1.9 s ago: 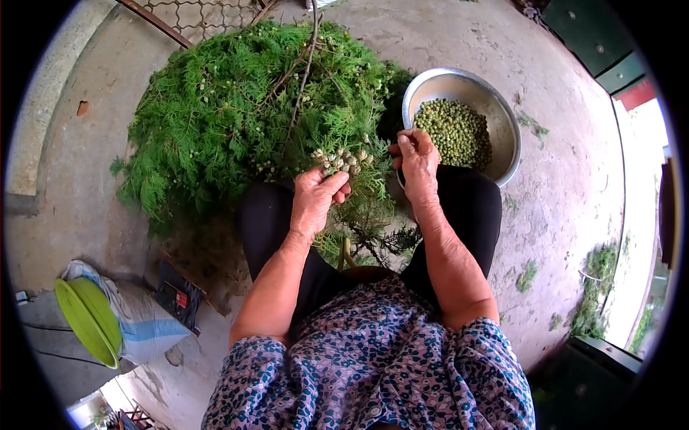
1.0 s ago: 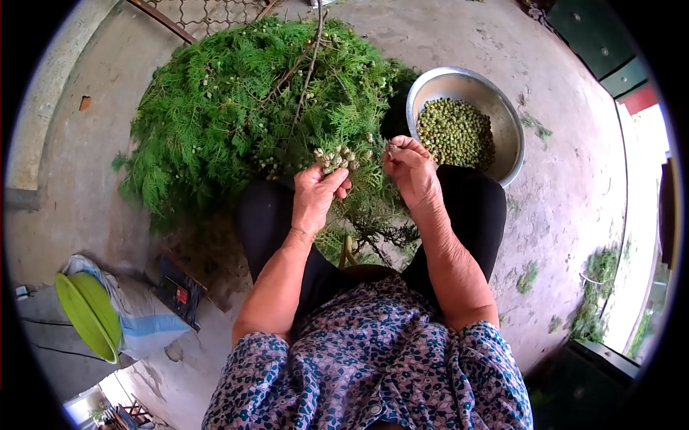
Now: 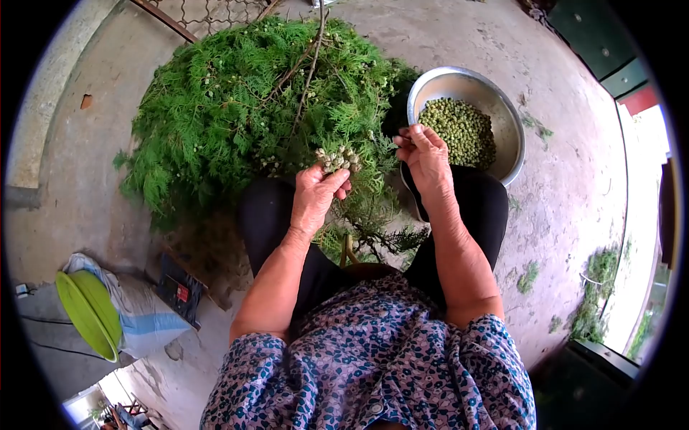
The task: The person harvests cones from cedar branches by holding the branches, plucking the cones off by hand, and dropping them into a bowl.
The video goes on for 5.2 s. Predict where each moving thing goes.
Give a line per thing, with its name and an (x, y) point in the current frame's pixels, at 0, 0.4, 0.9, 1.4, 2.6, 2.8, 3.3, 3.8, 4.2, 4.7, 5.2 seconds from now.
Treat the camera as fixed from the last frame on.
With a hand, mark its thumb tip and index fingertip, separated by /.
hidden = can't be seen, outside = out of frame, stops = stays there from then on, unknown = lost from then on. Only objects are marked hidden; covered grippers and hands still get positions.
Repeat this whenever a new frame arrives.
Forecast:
leafy cedar branch with cones: (364, 199) (364, 198) (364, 203) (366, 194) (343, 104) (346, 99) (358, 105) (349, 105) stops
left hand: (348, 172)/(350, 171) (352, 174)/(355, 172) (353, 179)/(355, 180) (355, 157)/(356, 157) (343, 65)/(343, 68) (349, 61)/(348, 69) (350, 61)/(355, 65) (349, 62)/(352, 63) (351, 68)/(354, 67) (345, 59)/(345, 61) (351, 64)/(350, 67)
right hand: (413, 126)/(408, 131) (361, 163)/(365, 157) (395, 135)/(393, 144) (358, 142)/(361, 134) (342, 46)/(341, 39) (387, 28)/(384, 33) (498, 90)/(500, 71) (352, 64)/(355, 50) (355, 64)/(354, 61) (357, 46)/(354, 45) (375, 33)/(373, 31)

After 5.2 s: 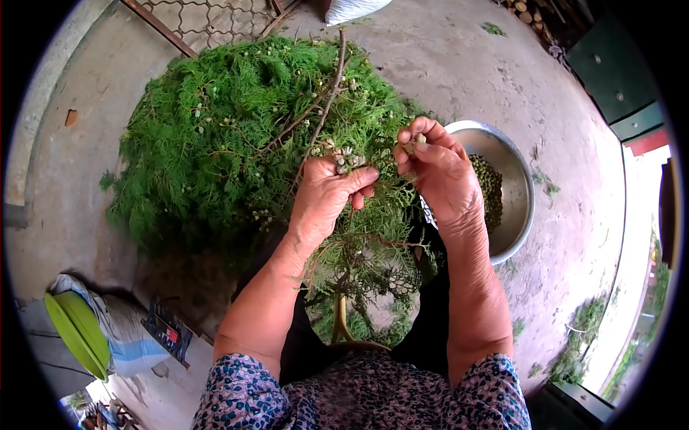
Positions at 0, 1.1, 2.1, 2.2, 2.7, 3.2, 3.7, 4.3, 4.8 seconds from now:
left hand: (376, 172)/(373, 175) (369, 168)/(371, 161) (364, 156)/(364, 171) (366, 159)/(367, 174) (374, 166)/(370, 177) (378, 167)/(378, 177) (387, 177)/(380, 191) (385, 181)/(383, 184) (383, 180)/(385, 178)
right hand: (418, 136)/(416, 130) (379, 162)/(383, 152) (403, 147)/(396, 141) (391, 148)/(390, 146) (388, 151)/(385, 153) (423, 132)/(416, 136) (402, 143)/(394, 159) (411, 147)/(397, 145) (419, 142)/(400, 146)

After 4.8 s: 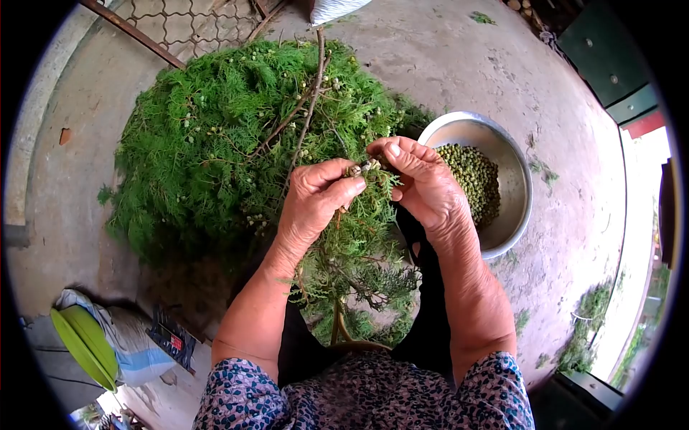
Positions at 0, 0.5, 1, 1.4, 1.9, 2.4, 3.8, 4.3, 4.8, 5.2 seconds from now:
leafy cedar branch with cones: (357, 239) (358, 240) (356, 238) (354, 237) (358, 239) (360, 240) (359, 247) (382, 234) (389, 244) (327, 211)
left hand: (360, 181)/(364, 179) (360, 183)/(362, 186) (360, 173)/(362, 177) (360, 175)/(354, 189) (368, 184)/(366, 184) (351, 167)/(356, 172) (304, 163)/(301, 156) (347, 212)/(332, 200) (376, 234)/(368, 230) (343, 224)/(336, 215)
right hand: (394, 139)/(376, 145) (368, 178)/(362, 165) (379, 150)/(376, 149) (382, 149)/(376, 145) (366, 168)/(364, 169) (451, 131)/(444, 131) (381, 235)/(379, 230) (420, 237)/(419, 232) (477, 275)/(449, 253) (433, 215)/(425, 190)

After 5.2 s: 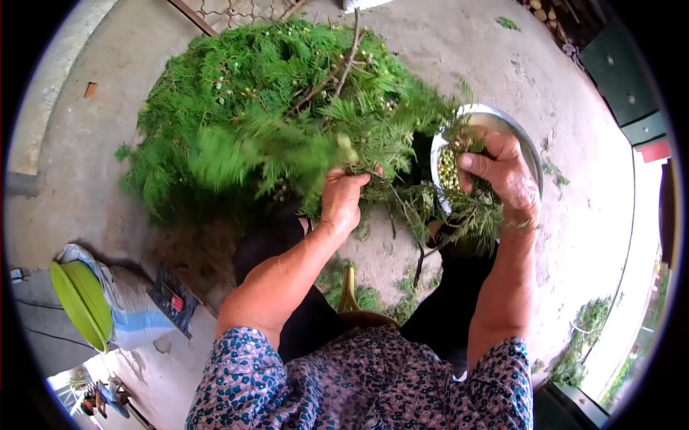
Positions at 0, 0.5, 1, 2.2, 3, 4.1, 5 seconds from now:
leafy cedar branch with cones: (361, 156) (304, 134) (317, 131) (338, 127) (344, 123) (330, 124) (355, 126)
round green cedar cone: hidden (197, 91) hidden (266, 54) (302, 38) (291, 50) (343, 57)
left hand: (371, 176)/(366, 166) (302, 118)/(329, 110) (327, 128)/(344, 109) (382, 155)/(382, 135) (381, 132)/(381, 141) (347, 125)/(344, 149) (393, 146)/(390, 130)
right hand: (459, 159)/(452, 140) (376, 243)/(363, 212) (385, 145)/(380, 144) (416, 118)/(419, 112) (424, 109)/(419, 112) (492, 101)/(477, 103) (404, 118)/(413, 112)

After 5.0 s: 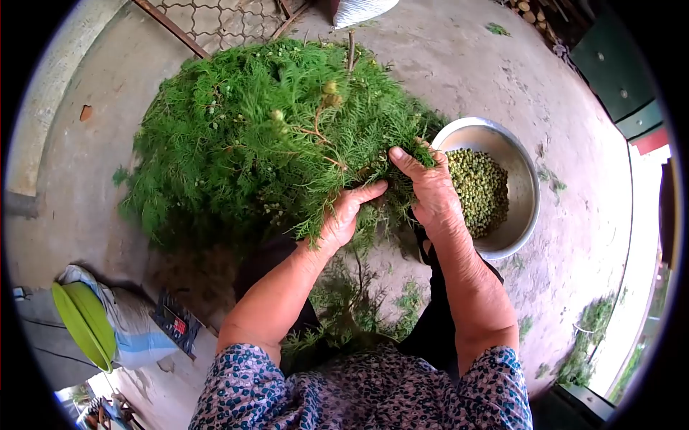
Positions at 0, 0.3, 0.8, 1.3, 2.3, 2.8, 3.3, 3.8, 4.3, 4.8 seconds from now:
leafy cedar branch with cones: (344, 159) (341, 164) (327, 168) (336, 177) (347, 194) (333, 199) (350, 194) (363, 184) (352, 185) (362, 187)
round green cedar cone: (329, 88) (302, 101) (332, 118) (370, 142) hidden hidden hidden hidden hidden hidden
left hand: (383, 178)/(380, 160) (356, 163)/(356, 152) (316, 140)/(324, 141) (358, 162)/(358, 164) (359, 179)/(361, 189) (332, 170)/(338, 177) (378, 185)/(378, 176) (376, 178)/(372, 160) (362, 163)/(358, 154) (363, 164)/(351, 146)
right hand: (394, 150)/(403, 140) (402, 152)/(416, 146) (400, 148)/(415, 131) (367, 156)/(369, 162) (421, 138)/(415, 157) (461, 144)/(457, 136) (376, 166)/(372, 151) (389, 161)/(389, 158) (401, 144)/(401, 137) (379, 165)/(382, 155)

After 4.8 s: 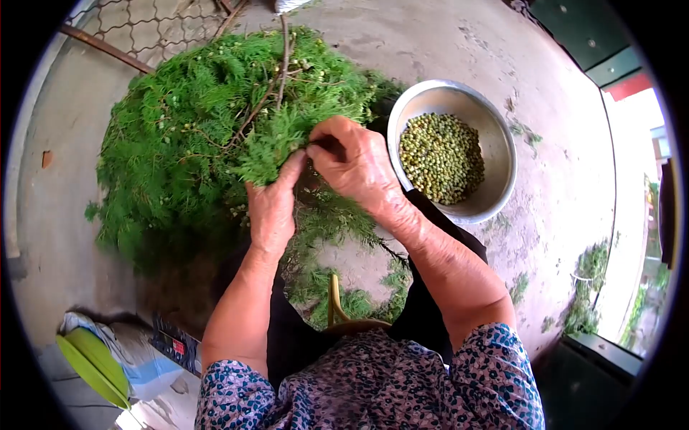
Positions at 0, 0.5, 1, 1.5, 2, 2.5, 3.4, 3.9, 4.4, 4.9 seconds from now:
leafy cedar branch with cones: (307, 177) (317, 188) (321, 186) (323, 187) (320, 189) (326, 186) (272, 206) (267, 214) (315, 198) (339, 197)
left hand: (301, 153)/(288, 135) (297, 155)/(286, 146) (298, 151)/(289, 139) (315, 162)/(312, 148) (312, 161)/(307, 151) (308, 158)/(307, 153) (215, 155)/(219, 164) (196, 162)/(204, 161) (194, 183)/(204, 170) (343, 280)/(334, 255)
right hand: (321, 150)/(321, 138) (318, 153)/(318, 145) (317, 148)/(320, 138) (311, 154)/(323, 145) (322, 157)/(328, 146) (349, 149)/(346, 137) (370, 173)/(365, 167) (311, 223)/(307, 200) (359, 186)/(364, 180) (407, 193)/(404, 184)

